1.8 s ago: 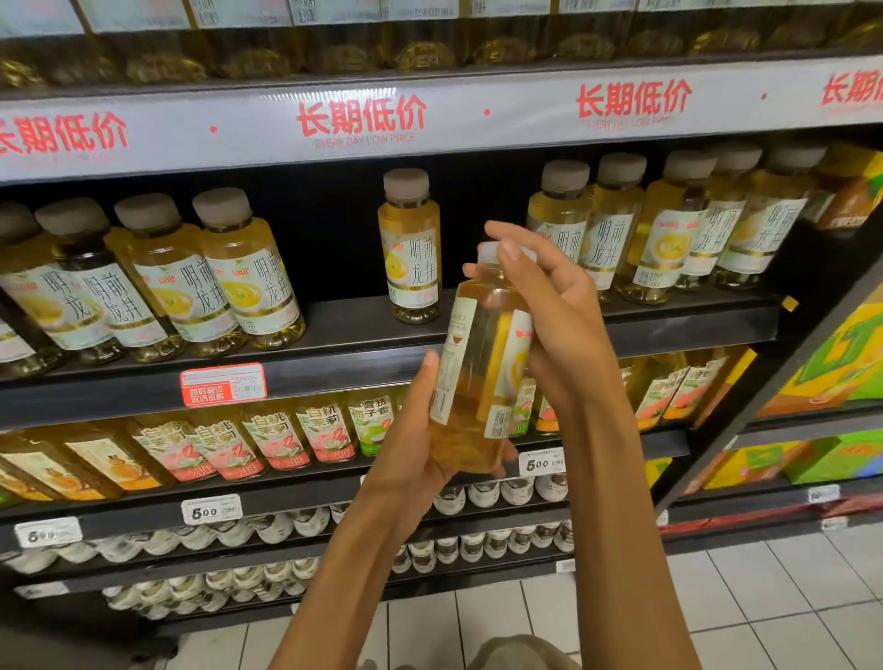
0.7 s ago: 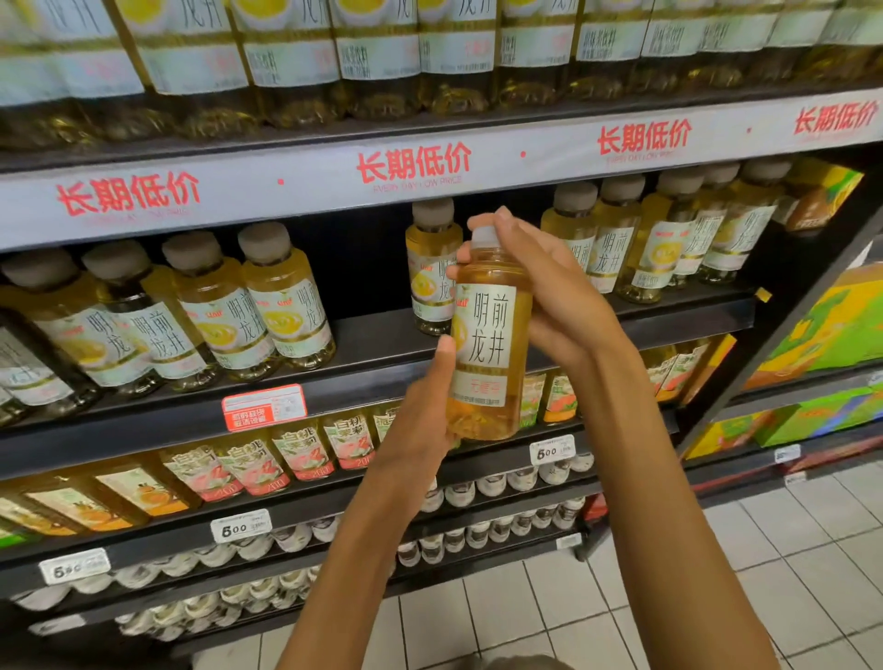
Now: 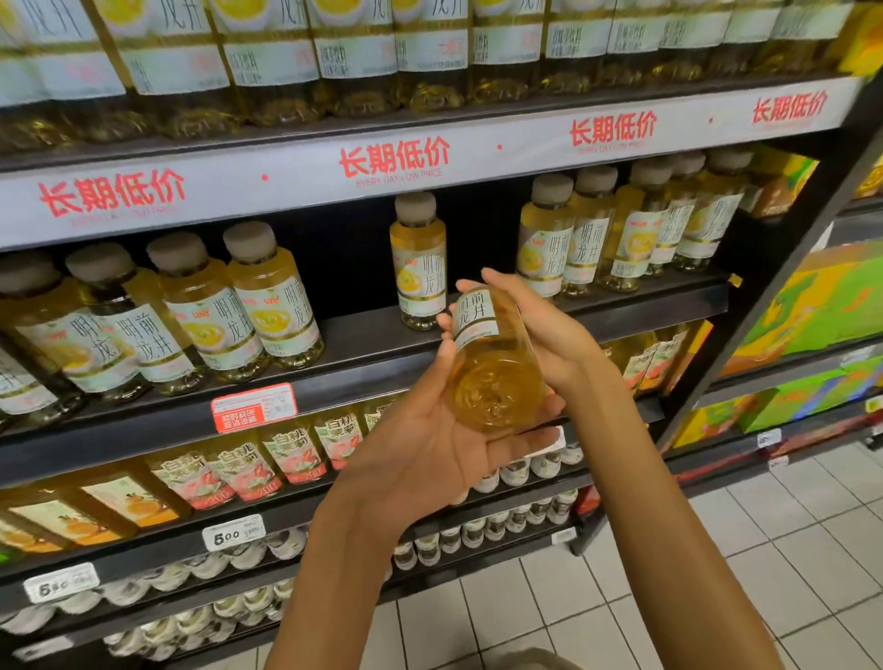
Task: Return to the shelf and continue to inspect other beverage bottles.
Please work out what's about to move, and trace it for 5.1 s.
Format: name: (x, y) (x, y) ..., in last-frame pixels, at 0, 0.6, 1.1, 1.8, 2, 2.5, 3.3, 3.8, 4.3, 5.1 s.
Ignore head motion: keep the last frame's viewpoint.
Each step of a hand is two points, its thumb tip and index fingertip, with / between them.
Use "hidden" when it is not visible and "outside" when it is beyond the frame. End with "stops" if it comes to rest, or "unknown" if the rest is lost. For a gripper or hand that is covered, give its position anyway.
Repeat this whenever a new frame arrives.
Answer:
yellow tea bottle with white cap: (491, 359) (529, 309) (559, 329) (526, 313) (512, 293) (492, 278) (487, 263) (486, 255) stops
yellow tea bottle with white cap: (545, 239) (545, 239) (545, 239) (545, 239) (545, 239) (545, 239) (545, 239) (545, 239) (543, 251) (566, 296)
left hand: (459, 342)/(540, 363) (563, 386)/(535, 320) (567, 387)/(535, 307) (523, 341)/(519, 327) (520, 341)/(489, 296) (509, 317)/(469, 281) (504, 307)/(460, 286) (488, 313)/(460, 277) (535, 317)/(527, 281) (587, 344)/(559, 311)
right hand: (478, 271)/(453, 285) (537, 225)/(501, 197) (618, 290)/(551, 239) (534, 218)/(505, 206) (514, 200)/(500, 198) (483, 232)/(494, 211) (493, 241)/(503, 223) (508, 226)/(514, 215) (542, 220)/(559, 218) (592, 211)/(581, 205)

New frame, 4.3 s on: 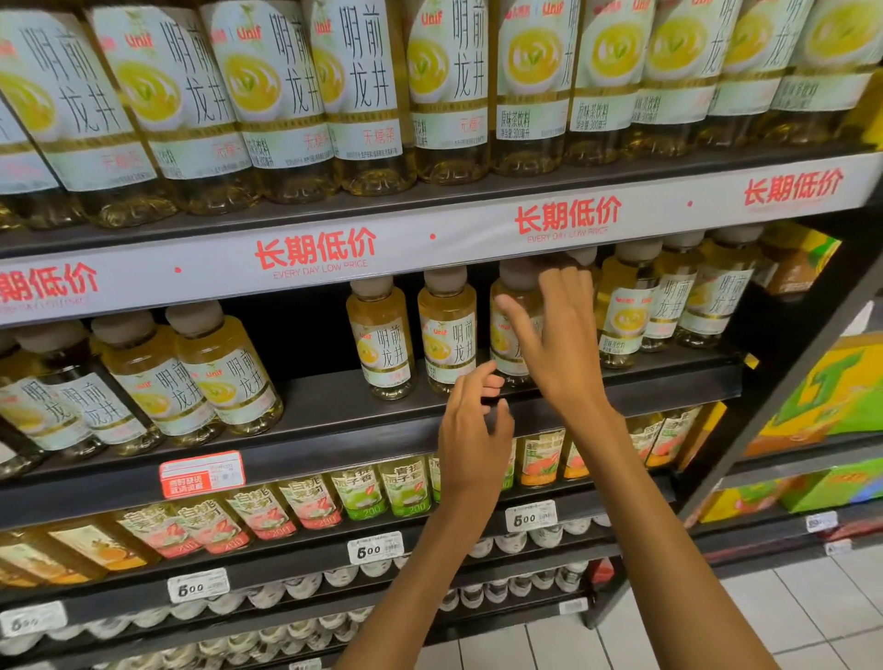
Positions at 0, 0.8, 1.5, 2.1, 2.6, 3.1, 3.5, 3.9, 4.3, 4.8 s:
yellow tea bottle with white cap: (516, 325) (521, 391) (522, 471) (566, 470) (581, 462) (565, 467) (553, 460) (562, 455) (558, 448) (556, 439)
left hand: (501, 399)/(495, 358) (531, 455)/(512, 405) (483, 450)/(566, 514) (522, 455)/(578, 485) (541, 460)/(564, 478) (532, 474)/(605, 503) (534, 470)/(549, 461) (553, 482)/(564, 472) (596, 527)/(546, 460) (552, 470)/(553, 445)
right hand: (507, 297)/(529, 294) (531, 312)/(528, 298) (574, 338)/(516, 336) (602, 351)/(561, 347) (618, 359)/(578, 353) (579, 364)/(534, 350) (553, 365)/(529, 353) (595, 350)/(538, 336) (573, 352)/(546, 325) (575, 339)/(538, 317)

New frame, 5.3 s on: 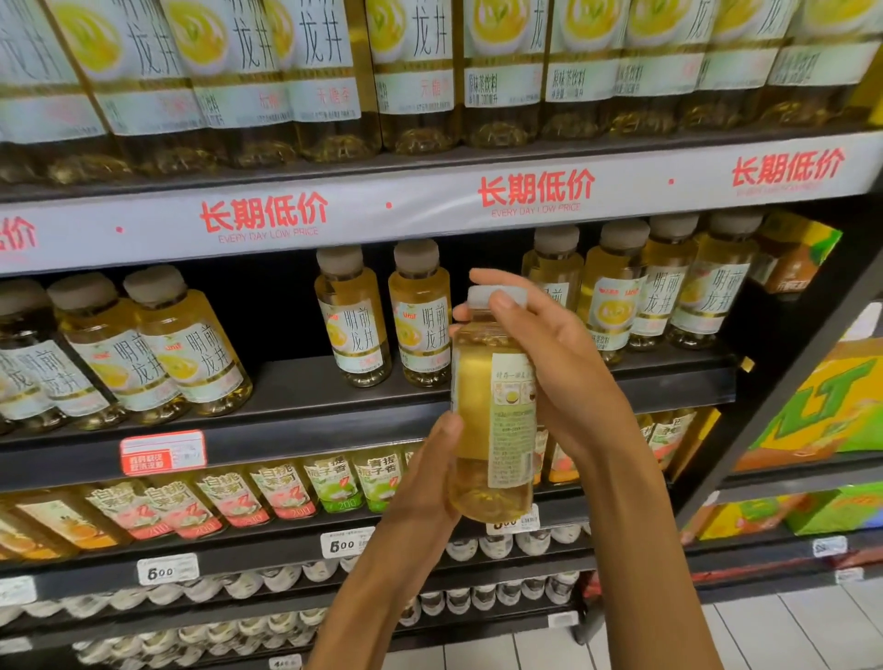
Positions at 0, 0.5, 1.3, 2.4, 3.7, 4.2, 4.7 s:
yellow tea bottle with white cap: (493, 407) (463, 372) (488, 406) (489, 384) (477, 387) (498, 405) (503, 402)
left hand: (476, 411)/(503, 401) (455, 398)/(465, 354) (489, 404)/(505, 386) (471, 392)/(503, 385) (448, 396)/(498, 398) (494, 466)/(531, 452) (515, 469)/(514, 418)
right hand: (491, 294)/(469, 273) (479, 264)/(451, 255) (475, 289)/(452, 272) (487, 262)/(468, 255) (481, 273)/(464, 256) (499, 283)/(477, 260) (508, 268)/(485, 256)

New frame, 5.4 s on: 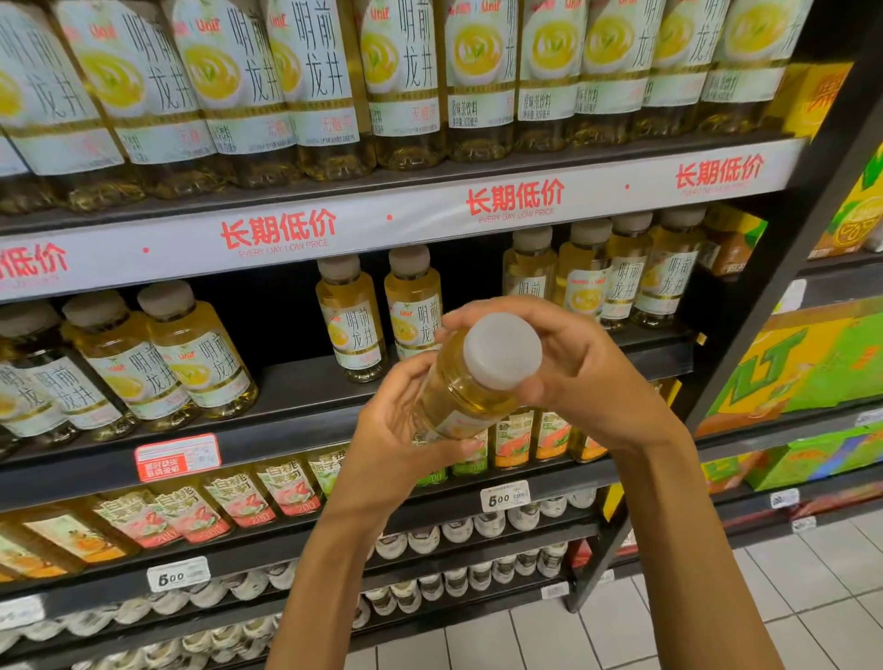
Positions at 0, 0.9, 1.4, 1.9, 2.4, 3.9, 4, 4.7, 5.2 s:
yellow tea bottle with white cap: (473, 380) (491, 386) (491, 396) (468, 388) (480, 395) (510, 372) (510, 380) (498, 387) (501, 394)
left hand: (484, 448)/(454, 354) (467, 409)/(512, 405) (448, 382)/(529, 408) (426, 367)/(519, 383) (471, 399)/(532, 394) (519, 463)/(509, 395) (532, 480)/(520, 408) (527, 461)/(516, 404) (517, 459)/(498, 386)
right hand: (501, 359)/(454, 307) (513, 258)/(467, 257) (501, 275)/(471, 287) (482, 294)/(445, 331) (480, 291)/(458, 307) (515, 300)/(491, 286) (513, 308)/(478, 283) (512, 280)/(473, 276) (511, 320)/(466, 303)

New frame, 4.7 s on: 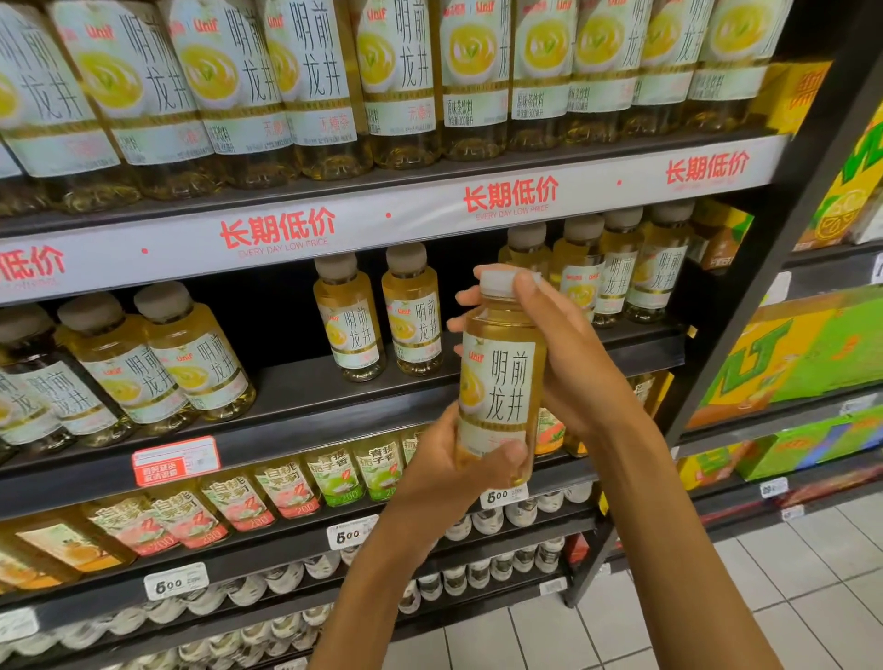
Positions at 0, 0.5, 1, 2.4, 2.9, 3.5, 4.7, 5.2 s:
yellow tea bottle with white cap: (499, 380) (503, 387) (523, 392) (495, 330) (476, 325) (478, 316) (476, 299) (476, 299)
yellow tea bottle with white cap: (526, 254) (526, 254) (526, 254) (526, 254) (526, 254) (526, 254) (594, 258) (605, 284)
left hand: (529, 452)/(516, 398) (519, 451)/(498, 380) (533, 474)/(520, 401) (511, 382)/(489, 330) (490, 375)/(449, 332) (497, 360)/(445, 330) (549, 350)/(508, 304) (549, 358)/(509, 319)
right hand: (512, 275)/(472, 271) (514, 312)/(468, 297) (544, 281)/(488, 288) (483, 269)/(489, 242) (463, 288)/(478, 246) (474, 293)/(485, 252) (513, 266)/(526, 283) (516, 296)/(529, 248)

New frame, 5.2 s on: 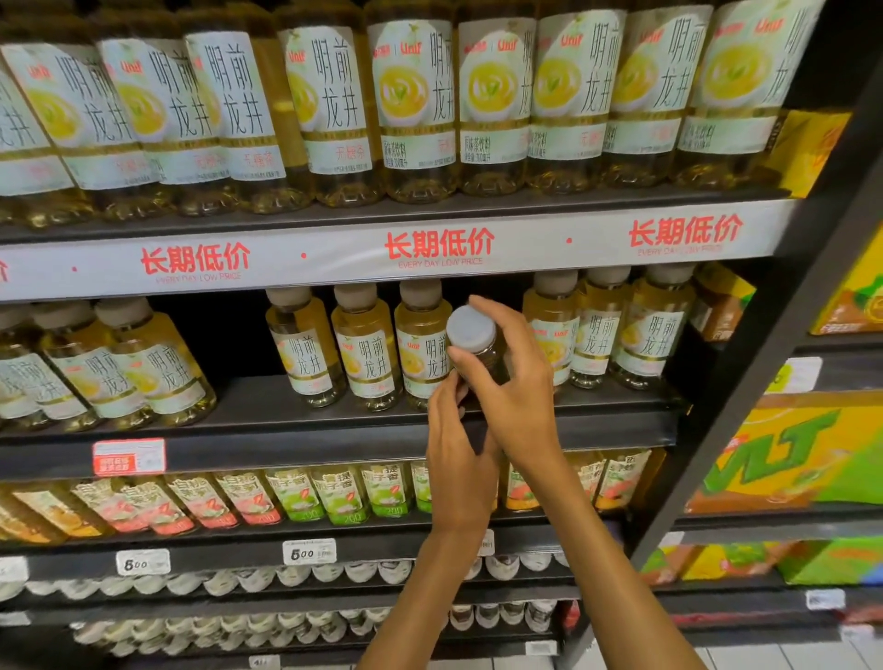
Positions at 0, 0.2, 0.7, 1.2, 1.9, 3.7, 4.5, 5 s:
yellow tea bottle with white cap: (477, 366) (482, 375) (508, 431) (495, 440) (495, 453) (520, 466) (485, 436) (484, 446)
left hand: (500, 417)/(461, 367) (497, 421)/(452, 367) (488, 436)/(509, 443) (476, 421)/(524, 434) (466, 414)/(532, 452) (506, 454)/(564, 480) (506, 503)/(482, 404) (503, 511)/(480, 404)
right hand: (454, 348)/(472, 299) (473, 337)/(501, 293) (571, 327)/(540, 311) (528, 325)/(503, 307) (539, 321)/(497, 317) (524, 364)/(497, 365) (518, 376)/(494, 315) (512, 425)/(485, 347)

